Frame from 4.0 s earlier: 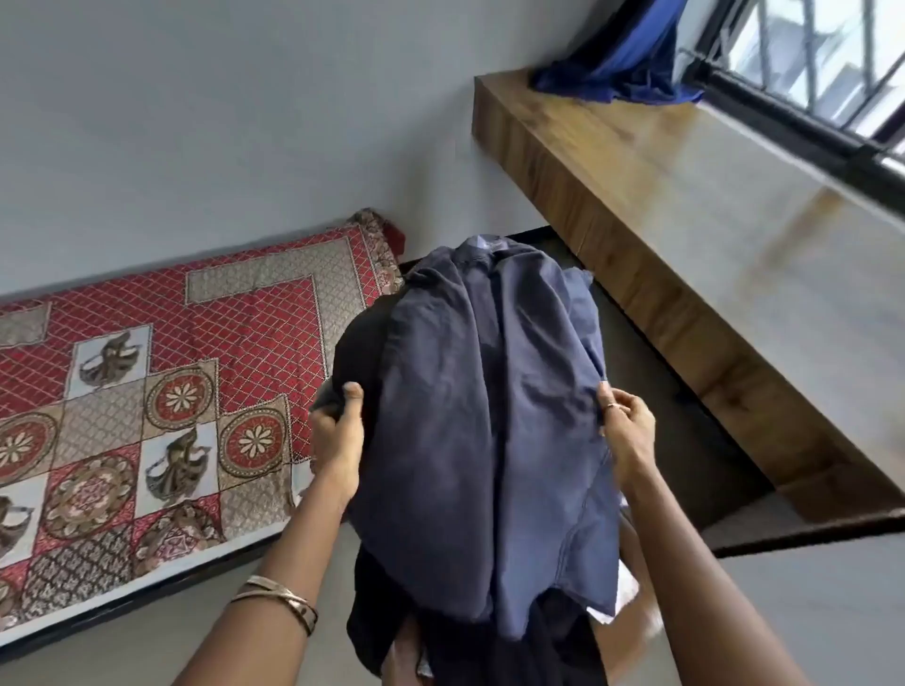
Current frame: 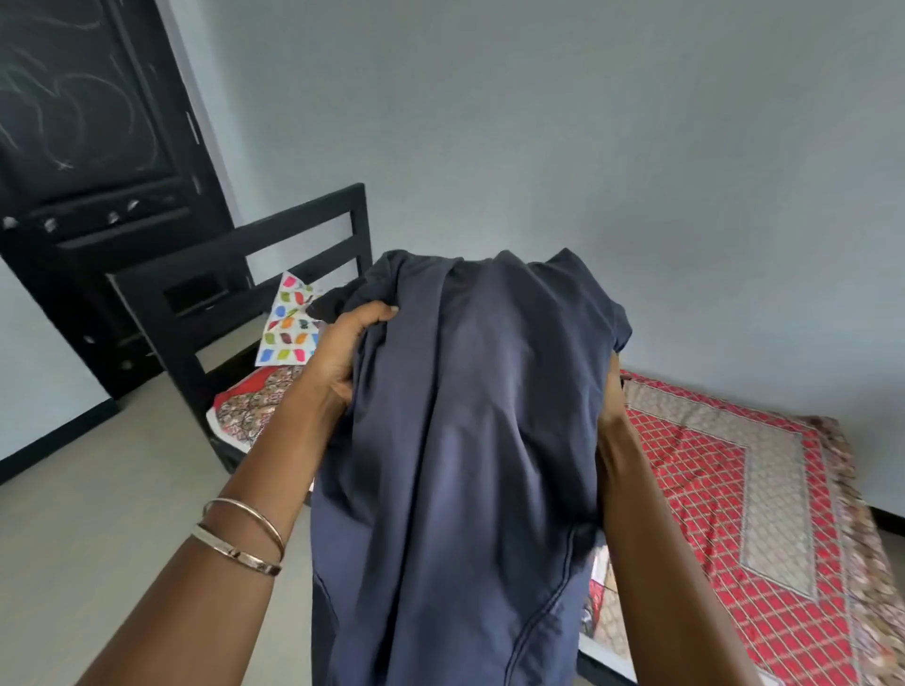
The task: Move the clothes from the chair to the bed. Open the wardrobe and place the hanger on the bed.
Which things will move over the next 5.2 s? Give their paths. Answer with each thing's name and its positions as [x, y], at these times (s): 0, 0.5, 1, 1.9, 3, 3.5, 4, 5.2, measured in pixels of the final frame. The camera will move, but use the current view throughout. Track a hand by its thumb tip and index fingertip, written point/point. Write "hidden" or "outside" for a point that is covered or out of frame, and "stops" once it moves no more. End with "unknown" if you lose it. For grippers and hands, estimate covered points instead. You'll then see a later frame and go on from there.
pile of clothes: [467, 438] [403, 333] [386, 306] [388, 352] hidden hidden hidden hidden
dark blue shirt: [467, 453] [402, 333] [385, 307] [394, 356] hidden hidden hidden hidden
left hand: [401, 313]/[413, 315] [358, 249]/[365, 252] [365, 254]/[364, 269] [409, 351]/[407, 355] outside unknown

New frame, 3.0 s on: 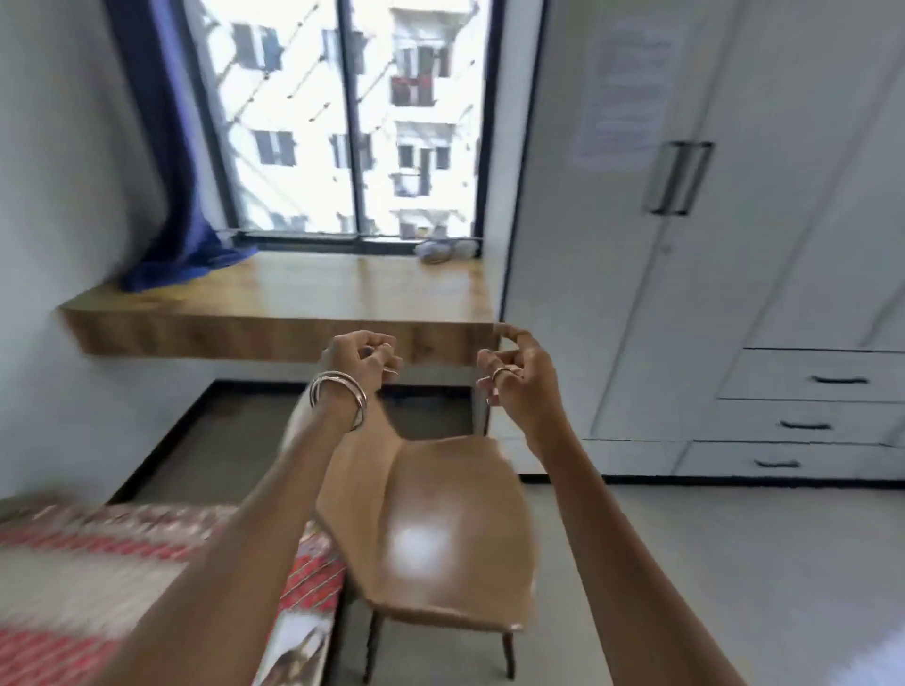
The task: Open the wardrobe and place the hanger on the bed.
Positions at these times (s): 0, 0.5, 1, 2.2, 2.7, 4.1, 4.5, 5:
plain white wardrobe door with lock: [735, 226] [735, 226] [735, 226] outside outside [901, 234] [901, 234] hidden
white wardrobe door with task sheet: [594, 219] [594, 219] [594, 219] [594, 219] [594, 219] [620, 198] [629, 214] [563, 248]
left hand: [385, 353]/[396, 350] [647, 258]/[649, 264] [725, 168]/[731, 181] [859, 189]/[863, 208] outside [729, 176]/[735, 184] [735, 180]/[741, 203] [655, 191]/[657, 201]
right hand: [484, 351]/[493, 327] [738, 287]/[739, 271] [784, 211]/[778, 206] [880, 205]/[870, 224] outside [702, 223]/[704, 225] [715, 240]/[714, 247] [655, 272]/[639, 256]

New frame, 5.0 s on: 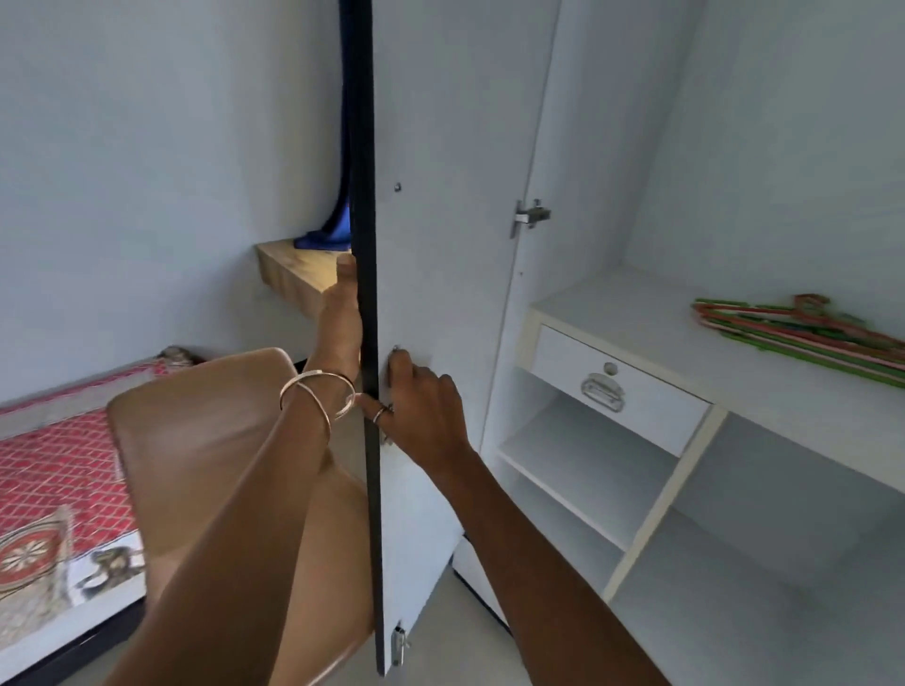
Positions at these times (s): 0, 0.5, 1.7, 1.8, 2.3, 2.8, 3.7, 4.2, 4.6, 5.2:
bunch of colorful plastic hangers: [809, 337] [809, 337] [798, 325] [802, 316] [789, 319] [773, 298] [750, 273] [693, 291] [660, 341] [452, 610]
white wardrobe door with task sheet: [441, 318] [410, 302] hidden hidden hidden hidden [397, 244] stops
left hand: [351, 253]/[386, 273] [270, 247]/[275, 261] [704, 310]/[693, 314] [713, 300]/[709, 304] [701, 297]/[703, 298] [748, 275]/[734, 281] [695, 248]/[700, 244] [642, 247]/[651, 246] [606, 277]/[613, 277] [337, 479]/[352, 475]
right hand: [354, 389]/[396, 358] [327, 382]/[350, 365] [800, 362]/[834, 332] [793, 351]/[823, 319] [771, 349]/[778, 341] [749, 312]/[755, 308] [781, 292]/[782, 291] [728, 321]/[731, 318] [715, 382]/[707, 376] [537, 658]/[525, 573]

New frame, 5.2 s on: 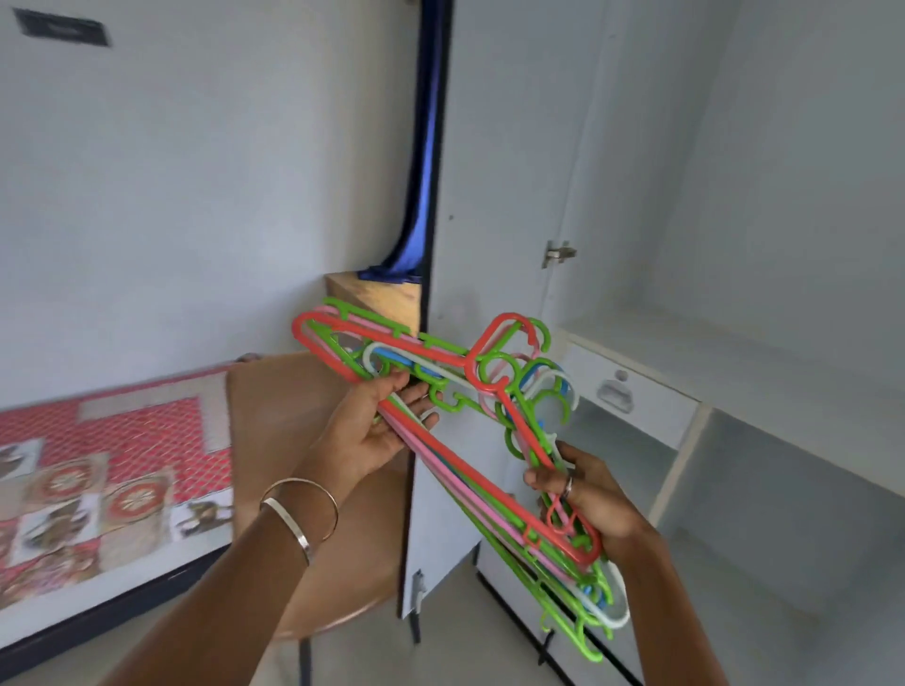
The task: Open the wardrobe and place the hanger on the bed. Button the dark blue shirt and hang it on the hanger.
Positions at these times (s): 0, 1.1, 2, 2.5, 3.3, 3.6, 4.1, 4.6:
bunch of colorful plastic hangers: [478, 431] outside outside outside [210, 449] [220, 458] [221, 453] [173, 434]
left hand: [414, 382]/[421, 383] outside outside outside [167, 454]/[173, 451] [177, 460]/[182, 446] [148, 448]/[153, 451] [30, 462]/[40, 459]
right hand: [524, 484]/[521, 455] outside outside [10, 468]/[55, 449] [218, 471]/[221, 467] [217, 473]/[228, 469] [218, 461]/[239, 458] [79, 449]/[81, 445]

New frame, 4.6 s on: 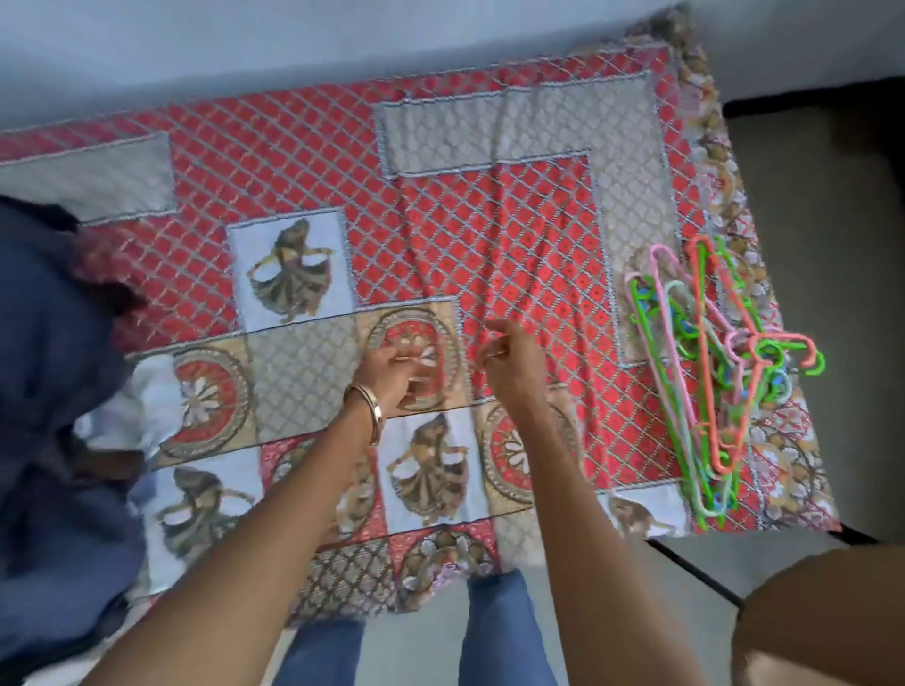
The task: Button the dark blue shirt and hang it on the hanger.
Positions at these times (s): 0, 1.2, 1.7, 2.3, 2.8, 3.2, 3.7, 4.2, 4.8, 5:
dark blue shirt: [54, 438] outside outside outside hidden hidden hidden hidden hidden hidden
left hand: [415, 369]/[424, 357] outside outside outside unknown
right hand: [492, 356]/[484, 328] outside outside outside outside unknown

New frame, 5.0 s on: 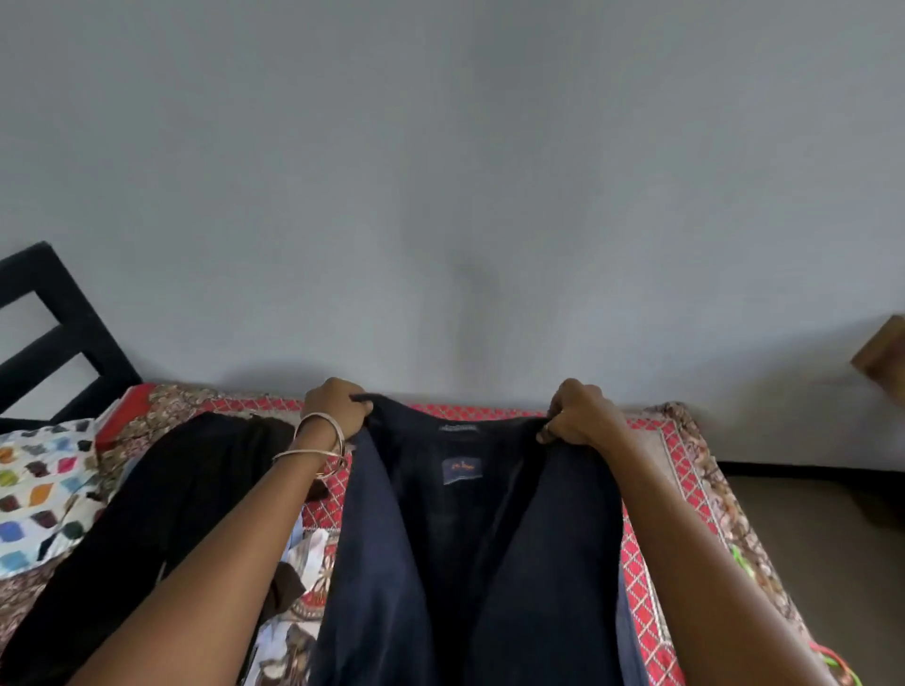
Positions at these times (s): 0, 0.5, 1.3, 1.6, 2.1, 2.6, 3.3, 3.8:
dark blue shirt: [474, 566] [468, 532] [465, 562] [465, 558] [470, 561] [470, 567] [471, 577] [471, 580]
left hand: [366, 407]/[364, 414] [429, 412]/[402, 382] [381, 630]/[371, 650] [398, 597]/[397, 599] outside [426, 682]/[416, 680] outside [460, 674]/[459, 683]
right hand: [539, 443]/[554, 424] [510, 414]/[520, 409] outside [541, 647]/[551, 653] outside outside outside outside

